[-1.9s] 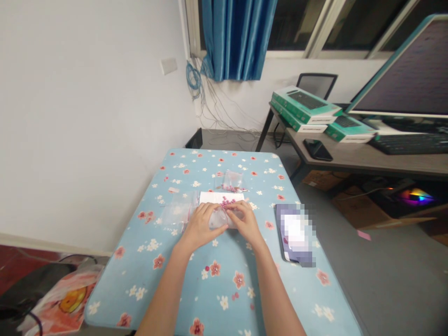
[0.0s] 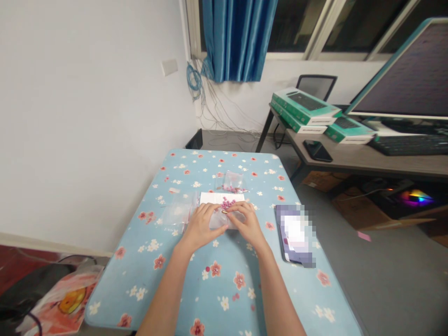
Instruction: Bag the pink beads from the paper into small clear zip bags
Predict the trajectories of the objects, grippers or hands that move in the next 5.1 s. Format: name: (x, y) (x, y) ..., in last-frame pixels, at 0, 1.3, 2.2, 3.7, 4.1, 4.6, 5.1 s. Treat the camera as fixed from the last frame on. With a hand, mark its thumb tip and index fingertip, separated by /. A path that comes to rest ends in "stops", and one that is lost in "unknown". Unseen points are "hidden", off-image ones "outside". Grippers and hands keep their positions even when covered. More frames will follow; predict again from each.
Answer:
small clear zip bag: (216, 219) (222, 222) stops
left hand: (225, 225)/(223, 209) (217, 205)/(228, 209) (216, 206)/(215, 208) (224, 210)/(223, 211) (224, 211)/(223, 208) (226, 213)/(223, 212) (219, 208)/(224, 213)
right hand: (229, 213)/(226, 213) (233, 210)/(233, 210) (235, 209)/(235, 212) (230, 211)/(231, 212) stops

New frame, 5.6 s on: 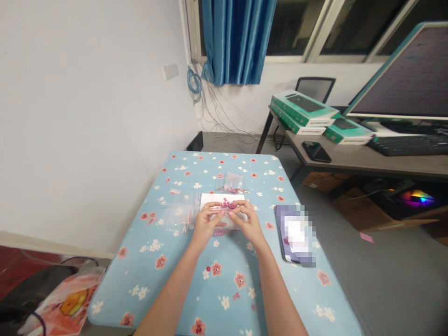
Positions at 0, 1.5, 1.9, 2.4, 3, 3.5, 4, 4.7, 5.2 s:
small clear zip bag: (224, 222) (232, 183) stops
small clear zip bag: hidden hidden hidden hidden (185, 214) (184, 213) (208, 212) stops
left hand: (225, 212)/(226, 213) (219, 210)/(219, 208) (221, 211)/(221, 209) (228, 219)/(231, 217) (189, 225)/(193, 203) (192, 223)/(195, 200) (215, 217)/(214, 193) stops
right hand: (229, 212)/(230, 216) (239, 183)/(242, 179) (243, 195)/(243, 194) (242, 201)/(242, 199) (241, 200)/(240, 200) (241, 200)/(240, 199) (227, 209)/(225, 207) (218, 215)/(216, 211) (223, 210)/(221, 209)

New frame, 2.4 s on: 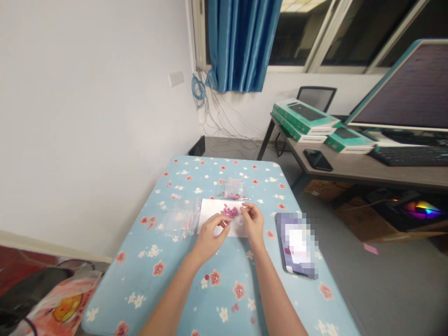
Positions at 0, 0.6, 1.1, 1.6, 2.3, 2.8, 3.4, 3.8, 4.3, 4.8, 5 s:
small clear zip bag: hidden (185, 219) (185, 218) (208, 218) (207, 218) (209, 219) (215, 222) stops
left hand: (228, 226)/(231, 224) (189, 230)/(193, 208) (192, 228)/(196, 205) (216, 223)/(215, 199) (214, 223)/(211, 201) (215, 224)/(214, 202) (221, 227)/(221, 206) stops
right hand: (242, 207)/(242, 206) (241, 207)/(241, 206) (242, 207)/(241, 206) (228, 216)/(226, 214) (218, 221)/(216, 217) (223, 217)/(221, 215) (224, 220)/(222, 218) (236, 215)/(235, 213) stops

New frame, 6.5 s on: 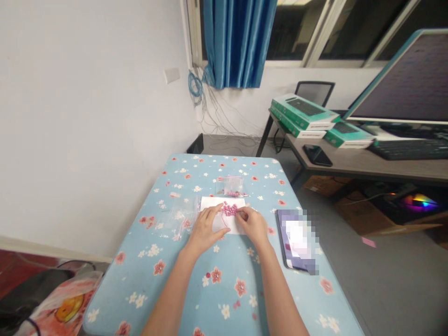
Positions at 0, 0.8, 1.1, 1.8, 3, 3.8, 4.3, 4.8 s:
right hand: (239, 214)/(236, 213) (231, 216)/(230, 217) (228, 220)/(226, 220) (237, 215)/(235, 214) (227, 222)/(226, 222) (240, 213)/(236, 210) stops

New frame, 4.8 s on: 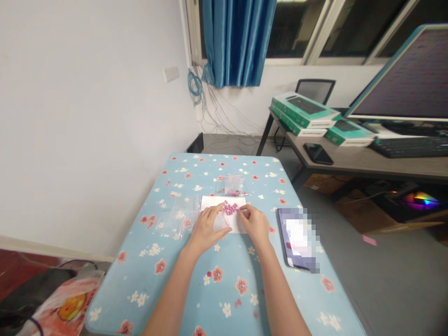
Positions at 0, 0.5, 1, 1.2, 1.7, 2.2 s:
right hand: (241, 211)/(240, 211) (236, 211)/(235, 212) (227, 221)/(226, 220) (227, 220)/(226, 219) (242, 209)/(240, 204) (241, 210)/(239, 207)

